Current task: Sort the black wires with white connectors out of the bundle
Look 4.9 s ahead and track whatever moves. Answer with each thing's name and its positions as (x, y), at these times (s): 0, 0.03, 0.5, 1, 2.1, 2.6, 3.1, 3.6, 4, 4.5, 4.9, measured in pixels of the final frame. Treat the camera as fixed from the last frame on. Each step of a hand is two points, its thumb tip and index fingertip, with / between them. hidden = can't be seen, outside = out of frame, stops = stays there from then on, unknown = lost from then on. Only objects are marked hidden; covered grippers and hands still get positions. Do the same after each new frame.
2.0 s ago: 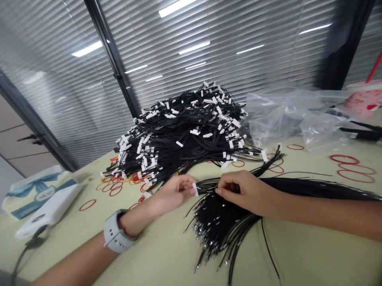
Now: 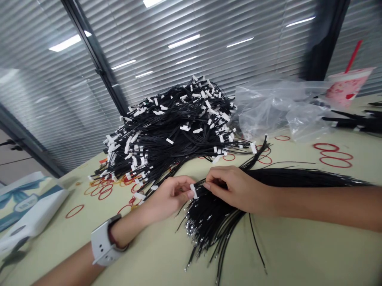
left hand: (198, 192)/(199, 193) (198, 192)/(199, 193) (198, 193)/(199, 193) (199, 194)/(199, 194) (200, 199)/(201, 199) (201, 201)/(200, 202) (192, 182)/(195, 182) (197, 187)/(200, 187) (199, 191)/(202, 190) (200, 193)/(203, 190) (203, 198)/(201, 199)
right hand: (206, 183)/(211, 190) (206, 183)/(211, 190) (209, 186)/(214, 191) (208, 187)/(214, 192) (206, 191)/(212, 194) (206, 191)/(211, 195) (208, 175)/(206, 179) (208, 184)/(208, 187) (209, 188)/(210, 192) (209, 192)/(212, 195) (212, 191)/(209, 197)

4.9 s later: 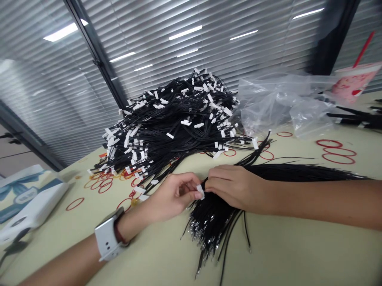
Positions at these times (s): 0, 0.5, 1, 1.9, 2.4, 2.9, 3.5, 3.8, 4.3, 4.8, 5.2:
left hand: (203, 193)/(201, 193) (196, 178)/(197, 175) (197, 180)/(197, 178) (197, 179)/(197, 177) (198, 181)/(197, 180) (199, 182)/(198, 180) (200, 184)/(200, 180) (198, 175)/(199, 174) (199, 176)/(198, 174) (199, 178)/(199, 175) (199, 181)/(200, 177)
right hand: (213, 186)/(210, 191) (224, 203)/(218, 209) (215, 183)/(214, 187) (209, 174)/(211, 181) (209, 177)/(211, 182) (209, 179)/(211, 185) (206, 181)/(209, 188) (207, 176)/(205, 180) (212, 177)/(201, 177) (211, 177)/(204, 169) (210, 180)/(201, 171)

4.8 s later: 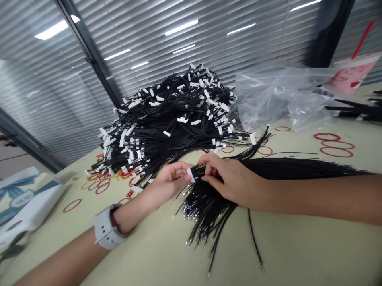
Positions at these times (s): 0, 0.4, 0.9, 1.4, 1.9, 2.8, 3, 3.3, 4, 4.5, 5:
right hand: (208, 175)/(201, 167) (207, 178)/(198, 169) (208, 179)/(196, 170) (208, 179)/(195, 168) (207, 181)/(194, 172) (205, 177)/(196, 180) (207, 178)/(199, 180) (210, 194)/(213, 201) (203, 172)/(206, 178) stops

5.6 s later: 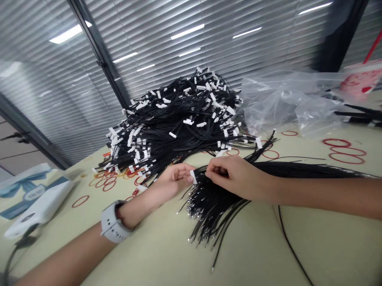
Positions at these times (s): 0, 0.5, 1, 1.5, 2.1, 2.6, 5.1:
bundle of black wires with metal tips: (256, 178) (256, 178) (256, 178) (256, 178) (256, 178) (256, 178) (254, 170)
left hand: (198, 178)/(199, 175) (200, 181)/(200, 176) (202, 185)/(203, 180) (201, 185)/(202, 181) (201, 189)/(201, 191) (197, 173)/(198, 172) outside/(370, 202)
right hand: (210, 174)/(212, 180) (209, 177)/(211, 183) (207, 180)/(210, 187) (207, 181)/(210, 188) (210, 185)/(210, 191) (212, 171)/(207, 172) unknown

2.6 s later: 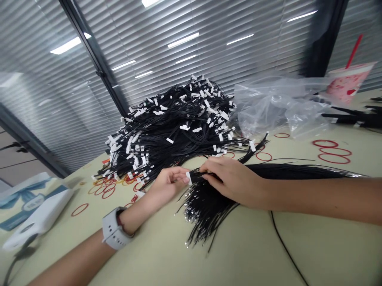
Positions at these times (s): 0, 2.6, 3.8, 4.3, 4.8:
bundle of black wires with metal tips: (248, 180) (245, 173) (261, 171) (253, 168) (250, 169)
left hand: (193, 178)/(194, 177) (364, 197)/(353, 201) (234, 201)/(222, 157) (219, 192)/(216, 164) (186, 194)/(182, 173)

